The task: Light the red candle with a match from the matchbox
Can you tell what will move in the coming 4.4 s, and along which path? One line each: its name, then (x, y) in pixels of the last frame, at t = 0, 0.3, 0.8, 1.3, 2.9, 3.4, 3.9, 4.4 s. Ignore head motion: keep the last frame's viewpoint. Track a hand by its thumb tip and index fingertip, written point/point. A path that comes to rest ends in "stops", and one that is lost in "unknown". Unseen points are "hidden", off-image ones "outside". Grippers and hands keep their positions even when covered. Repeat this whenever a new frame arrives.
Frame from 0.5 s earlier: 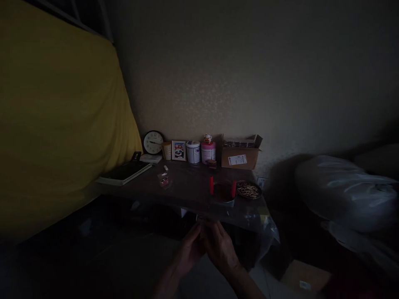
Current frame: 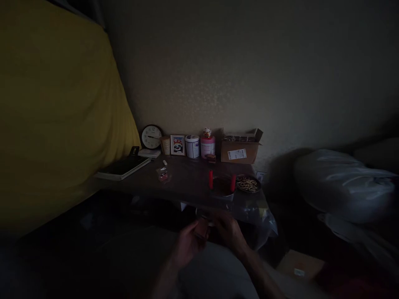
small matchbox: (201, 230) (202, 234) (202, 236) (201, 239) (201, 243) (202, 246) (202, 246) (202, 238)
left hand: (199, 221)/(205, 222) (200, 225)/(205, 227) (199, 226)/(205, 228) (200, 228)/(205, 230) (204, 230)/(210, 229) (202, 232)/(209, 232) (203, 233)/(210, 231) (201, 228)/(208, 222)
right hand: (214, 218)/(210, 219) (210, 224)/(206, 226) (211, 227)/(206, 229) (212, 229)/(206, 231) (215, 235)/(211, 236) (216, 238)/(212, 240) (216, 237)/(210, 240) (217, 225)/(212, 226)

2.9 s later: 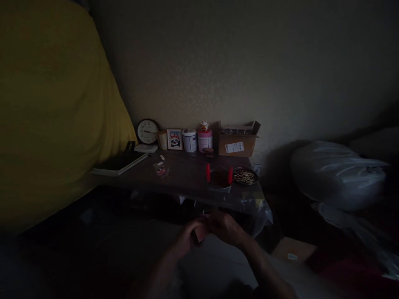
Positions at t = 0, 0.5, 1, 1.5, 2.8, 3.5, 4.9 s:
small matchbox: (199, 233) (200, 236) (200, 235) (200, 229) (195, 221) (198, 214) (200, 217)
left hand: (202, 221)/(207, 220) (200, 223)/(207, 223) (201, 224)/(208, 222) (199, 219)/(206, 214) (193, 210)/(195, 214) (199, 214)/(201, 207) (199, 215)/(201, 213)
right hand: (213, 226)/(209, 227) (214, 228)/(209, 230) (214, 227)/(208, 230) (214, 216)/(210, 216) (196, 230)/(196, 230) (205, 215)/(207, 218) (218, 205)/(217, 209)

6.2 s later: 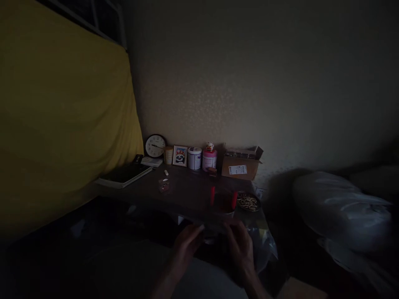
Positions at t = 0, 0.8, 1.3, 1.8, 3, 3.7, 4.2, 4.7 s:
small matchbox: (198, 231) (199, 231) (206, 234) (205, 235) (208, 232) (208, 233) (203, 231) (192, 230)
wooden match: (223, 225) (228, 226) hidden hidden hidden (219, 235) (230, 222) (237, 219)
left hand: (200, 229)/(203, 225) (201, 229)/(202, 227) (205, 233)/(209, 228) (204, 234)/(209, 228) (208, 230)/(210, 226) (208, 232)/(211, 227) (203, 230)/(204, 227) (193, 228)/(194, 227)
right hand: (225, 226)/(224, 227) (232, 226)/(230, 224) (220, 236)/(218, 236) (219, 238)/(216, 235) (225, 236)/(219, 232) (225, 237)/(221, 232) (236, 226)/(232, 222) (243, 225)/(239, 224)

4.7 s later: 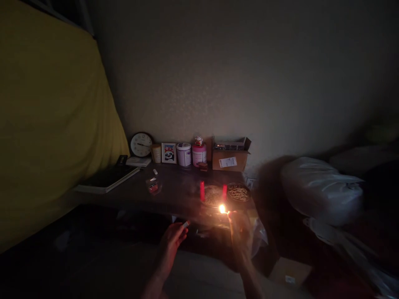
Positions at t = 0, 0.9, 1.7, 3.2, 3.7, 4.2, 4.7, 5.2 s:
wooden match: (226, 212) (220, 206) (212, 194) (205, 182) stops
right hand: (233, 216)/(229, 216) (224, 209)/(222, 210) (217, 197)/(218, 197) (209, 185)/(209, 185) stops

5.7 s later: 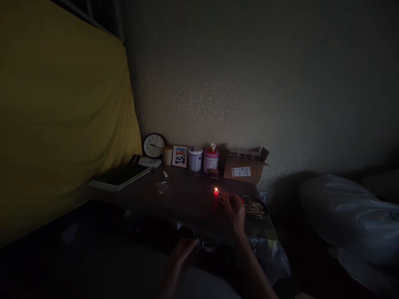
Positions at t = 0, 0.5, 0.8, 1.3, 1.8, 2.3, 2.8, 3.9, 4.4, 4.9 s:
small matchbox: (195, 243) (193, 244) (195, 245) (195, 245) (195, 243) (204, 251) stops
left hand: (196, 241)/(197, 241) (192, 241)/(195, 241) (195, 244)/(196, 242) (196, 244)/(195, 244) (198, 240)/(195, 243) (206, 251)/(203, 251) (207, 259)/(205, 253) (207, 260)/(207, 251) (206, 263)/(206, 252) (206, 264)/(207, 250)
right hand: (224, 195)/(224, 197) (237, 237)/(238, 242) (266, 232)/(265, 234) (258, 209)/(256, 209) (255, 206)/(254, 205) (213, 251)/(210, 244) (208, 258)/(206, 256) (206, 263)/(204, 258) (205, 265)/(203, 257) (207, 261)/(204, 258)

